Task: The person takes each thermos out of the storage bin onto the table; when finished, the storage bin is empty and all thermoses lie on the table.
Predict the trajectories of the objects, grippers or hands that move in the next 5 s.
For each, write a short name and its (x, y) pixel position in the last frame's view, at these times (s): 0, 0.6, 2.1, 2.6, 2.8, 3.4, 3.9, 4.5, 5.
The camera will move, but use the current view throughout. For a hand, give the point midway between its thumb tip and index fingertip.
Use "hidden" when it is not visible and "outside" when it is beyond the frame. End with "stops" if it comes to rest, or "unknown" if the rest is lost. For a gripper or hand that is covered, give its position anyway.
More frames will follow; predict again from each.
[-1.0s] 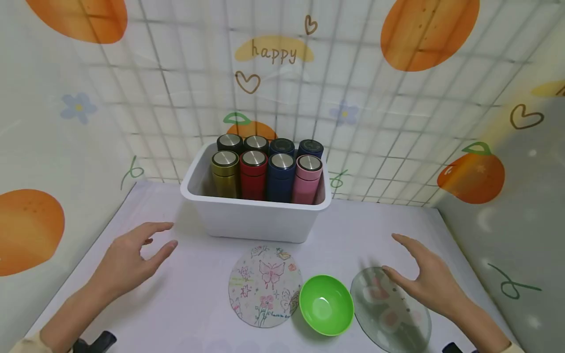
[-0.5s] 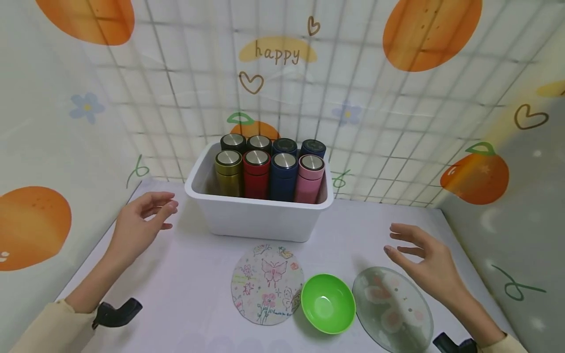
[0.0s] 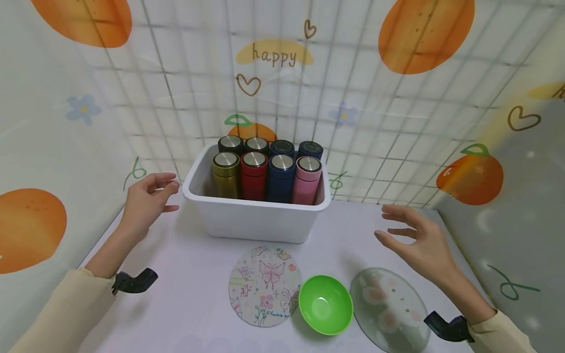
left hand: (176, 179) (186, 170) stops
right hand: (377, 221) (364, 208) (324, 171) (314, 166) (310, 165) (304, 166) stops

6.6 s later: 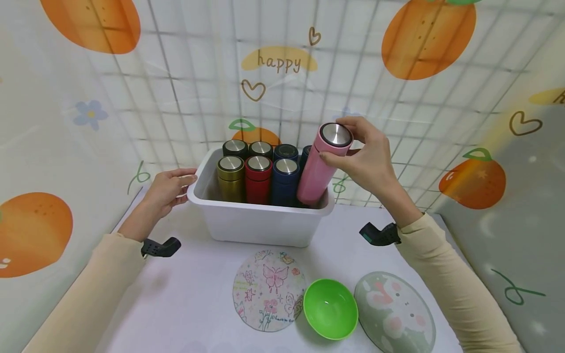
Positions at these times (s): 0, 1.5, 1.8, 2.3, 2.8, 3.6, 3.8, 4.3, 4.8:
pink thermos: (321, 166) (352, 139) (361, 139) (370, 143) (367, 154) (357, 171) (355, 174) (352, 179) (349, 184)
right hand: (327, 139) (366, 110) (378, 108) (385, 111) (381, 123) (363, 143) (361, 147) (357, 153) (353, 158)

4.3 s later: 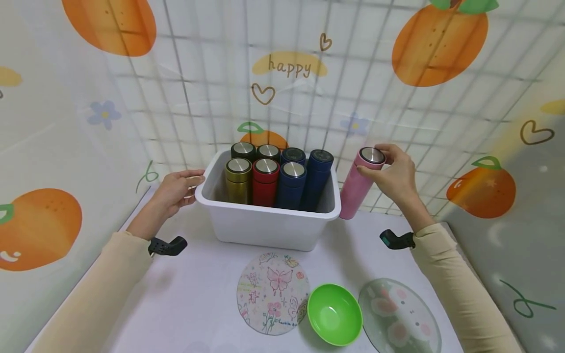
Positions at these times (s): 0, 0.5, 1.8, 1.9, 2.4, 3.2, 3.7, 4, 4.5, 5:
pink thermos: (359, 183) (356, 189) (353, 195) stops
right hand: (365, 158) (361, 163) (357, 171) (357, 171) (357, 171) (361, 158) (352, 149) (345, 148) (329, 152) (322, 154)

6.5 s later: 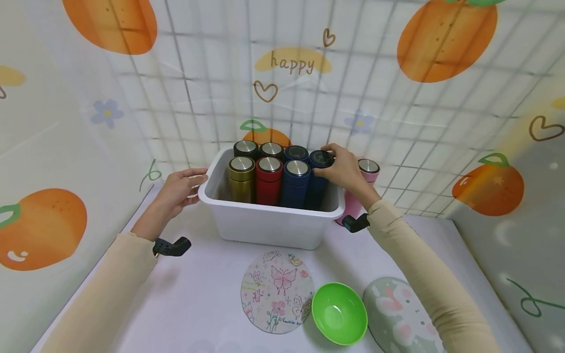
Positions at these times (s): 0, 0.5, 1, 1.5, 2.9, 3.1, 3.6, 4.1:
navy thermos with black lid: (317, 181) (318, 181) (320, 178) (322, 174) (335, 156) (336, 155) (344, 148) (356, 148)
right hand: (315, 160) (316, 160) (320, 155) (322, 149) (339, 129) (340, 128) (351, 121) (366, 120)

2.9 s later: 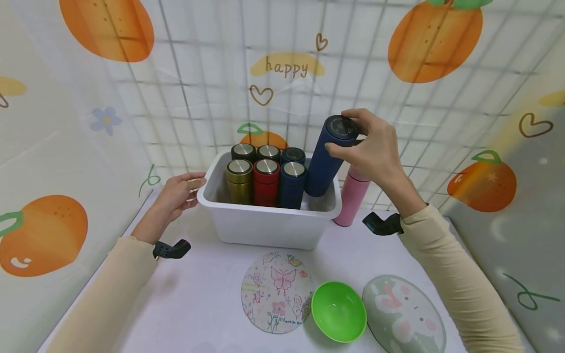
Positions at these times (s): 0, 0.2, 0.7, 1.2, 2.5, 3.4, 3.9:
navy thermos with black lid: (329, 157) (330, 156) (338, 149) (349, 148) (389, 168) (398, 187) (397, 190)
right hand: (333, 131) (334, 129) (344, 122) (357, 121) (406, 138) (412, 157) (410, 162)

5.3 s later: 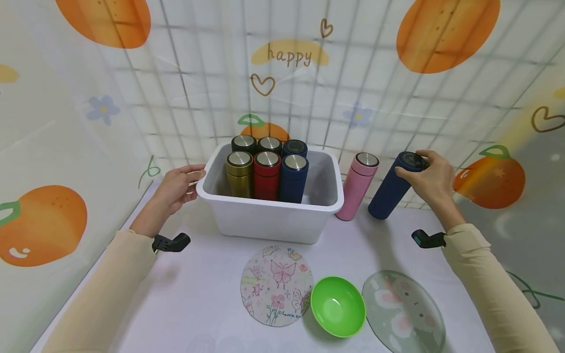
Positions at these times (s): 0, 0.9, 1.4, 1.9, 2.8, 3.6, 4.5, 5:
right hand: (405, 159) (399, 161) (403, 159) (413, 154) (399, 153) (375, 159) (350, 162) (337, 166)

